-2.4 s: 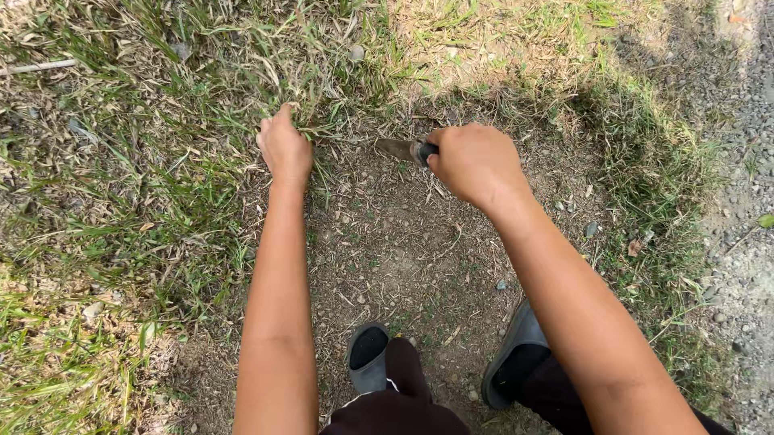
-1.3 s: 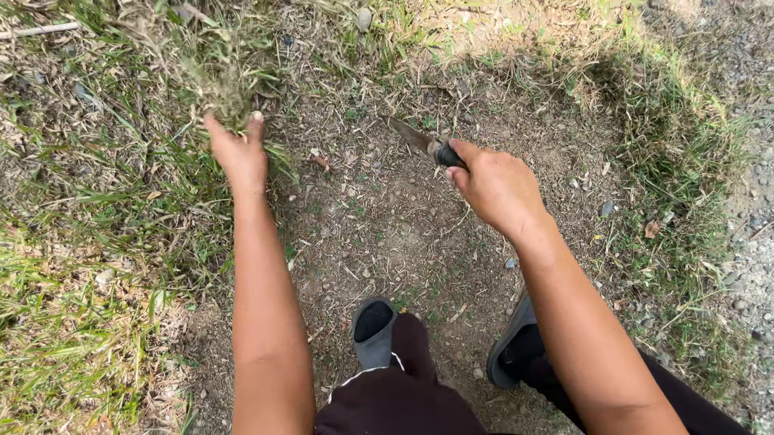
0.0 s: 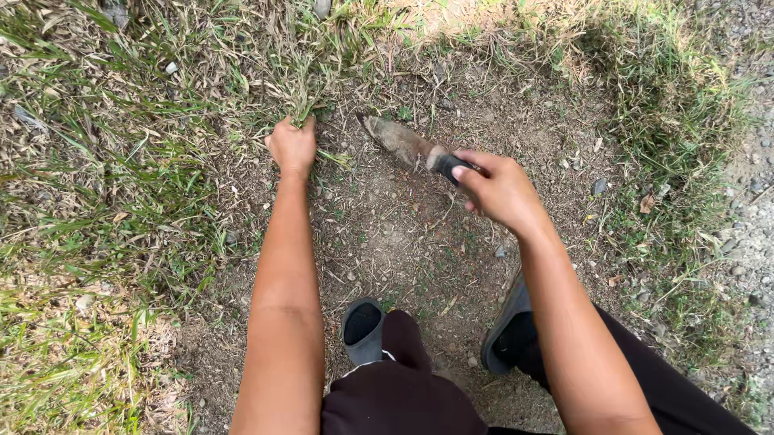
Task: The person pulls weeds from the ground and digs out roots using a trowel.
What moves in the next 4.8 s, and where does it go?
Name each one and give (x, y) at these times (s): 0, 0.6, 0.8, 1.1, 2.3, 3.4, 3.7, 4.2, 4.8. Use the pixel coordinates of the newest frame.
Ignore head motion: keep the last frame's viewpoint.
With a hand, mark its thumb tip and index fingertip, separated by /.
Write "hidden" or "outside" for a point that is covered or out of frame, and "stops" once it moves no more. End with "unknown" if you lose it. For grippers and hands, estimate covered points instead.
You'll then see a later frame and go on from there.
knife-like trowel with black grip: (423, 155) (379, 183) (387, 199) (382, 191) (370, 189) (367, 172) (344, 133) (409, 191) (450, 195)
large bunch of grassy weeds: (300, 103) (305, 91) (307, 98) (301, 97) (299, 100) (306, 100) (269, 92) (318, 135) (284, 120)
left hand: (312, 115)/(306, 122) (313, 114)/(304, 111) (314, 114)/(305, 109) (313, 115)/(302, 111) (311, 114)/(302, 113) (315, 116)/(310, 113) (280, 108)/(275, 106) (332, 167)/(334, 144) (304, 133)/(302, 136)
right hand: (456, 175)/(452, 159) (413, 212)/(407, 199) (411, 227)/(407, 211) (416, 225)/(411, 210) (403, 221)/(400, 204) (399, 195)/(398, 179) (373, 151)/(374, 127) (436, 202)/(435, 187) (483, 215)/(483, 197)

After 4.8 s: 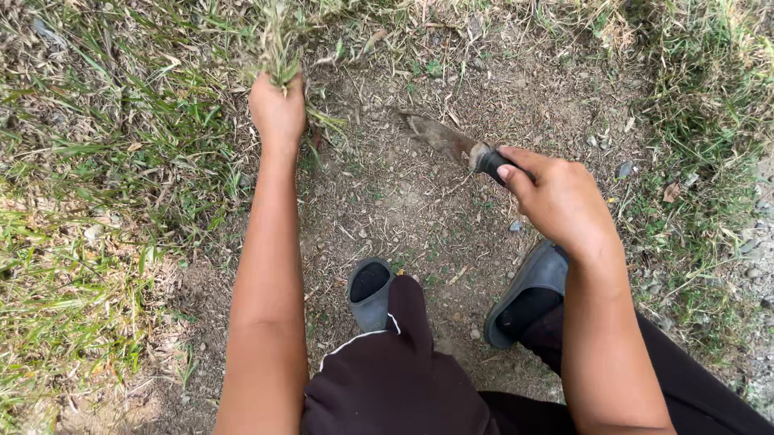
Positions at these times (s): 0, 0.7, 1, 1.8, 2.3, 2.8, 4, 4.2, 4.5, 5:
knife-like trowel with black grip: (466, 150) (443, 120) (450, 122) (448, 113) (457, 112) (461, 105) (457, 115) (445, 123) (506, 135) (553, 85)
large bunch of grassy weeds: (282, 60) (400, 79) (321, 31) (374, 35) (388, 38) (393, 12) (347, 6) (336, 32) (278, 85) (426, 30)
left hand: (305, 77)/(302, 80) (363, 95)/(389, 68) (330, 54)/(308, 34) (359, 62)/(355, 63) (370, 69)/(372, 59) (373, 42)/(389, 14) (361, 43)/(347, 41) (352, 69)/(341, 65) (300, 109)/(280, 102) (424, 111)/(392, 44)
right hand: (500, 173)/(500, 154) (462, 144)/(470, 141) (470, 144)/(477, 140) (463, 141)/(472, 131) (472, 141)/(481, 132) (477, 131)/(484, 121) (483, 137)/(479, 116) (468, 145)/(471, 129) (548, 164)/(537, 132) (566, 142)/(584, 108)

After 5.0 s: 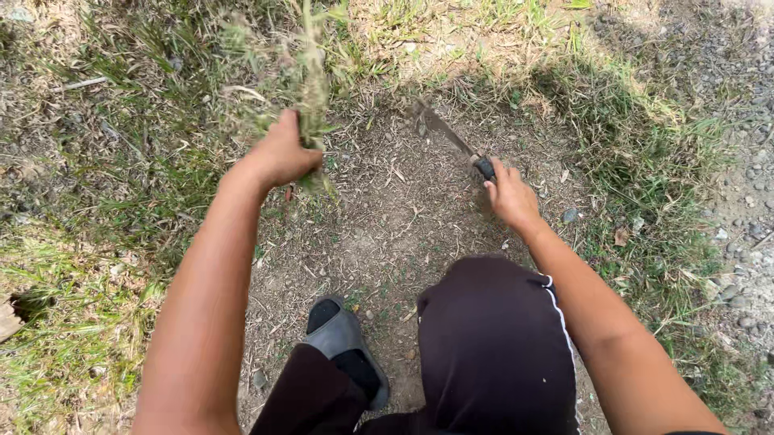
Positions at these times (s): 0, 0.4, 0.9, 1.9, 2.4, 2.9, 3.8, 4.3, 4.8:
knife-like trowel with black grip: (463, 147) (579, 155) (449, 214) (210, 226) (269, 225) (287, 228) (286, 235) (281, 229) (315, 240)
large bunch of grassy weeds: (302, 111) (394, 79) (516, 94) hidden hidden hidden hidden hidden hidden
small tuft of green weeds: hidden hidden hidden hidden (177, 236) (209, 207) (233, 209) (234, 200) (220, 206)
left hand: (320, 158)/(298, 125) (417, 111)/(389, 86) (464, 103)/(455, 105) (77, 213)/(64, 203) (165, 249)/(166, 248) (193, 211)/(198, 215) (233, 214)/(240, 218) (225, 197)/(233, 203) (240, 209)/(202, 192)
right hand: (488, 187)/(496, 160) (564, 196)/(580, 187) (475, 243)/(481, 221) (219, 230)/(218, 220) (292, 231)/(296, 224) (312, 245)/(313, 231) (303, 246)/(304, 233) (300, 246)/(302, 233) (328, 252)/(331, 236)

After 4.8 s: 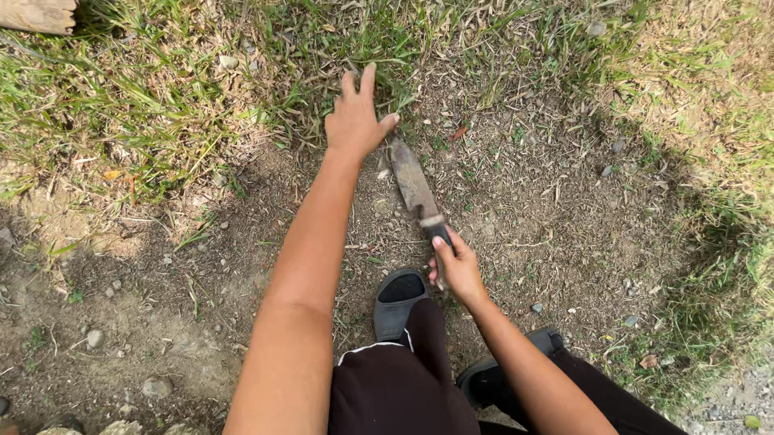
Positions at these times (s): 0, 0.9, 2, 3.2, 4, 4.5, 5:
knife-like trowel with black grip: (424, 209) (423, 177) (449, 192) (412, 187) (408, 196) (402, 173) (412, 210)
small tuft of green weeds: (369, 97) (371, 90) (361, 81) (350, 88) (326, 96) (333, 69) (348, 87)
left hand: (385, 118)/(365, 65) (379, 97)/(368, 98) (369, 99)/(363, 98) (360, 104)/(356, 98) (334, 107)/(336, 118) (328, 82)/(322, 60) (354, 115)/(346, 104)
right hand: (434, 234)/(438, 216) (427, 201)/(430, 184) (459, 220)/(461, 202) (429, 220)/(427, 206) (423, 227)/(419, 214) (416, 202)/(412, 192) (423, 227)/(419, 216)

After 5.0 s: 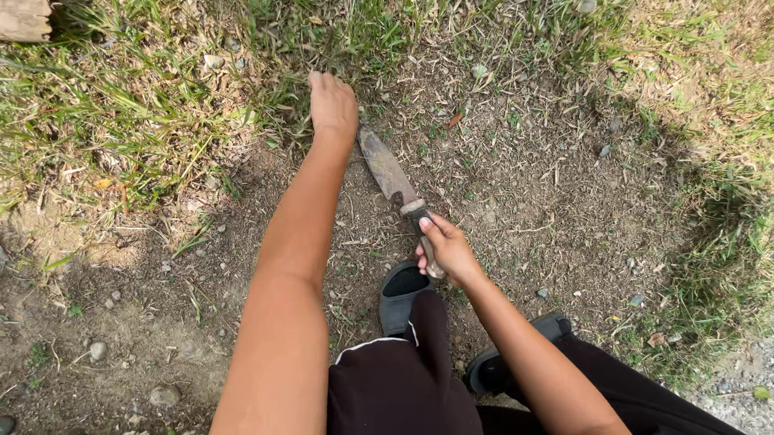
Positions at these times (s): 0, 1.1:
small tuft of green weeds: (333, 70) (341, 95)
left hand: (341, 100)/(332, 89) (344, 118)/(333, 125)

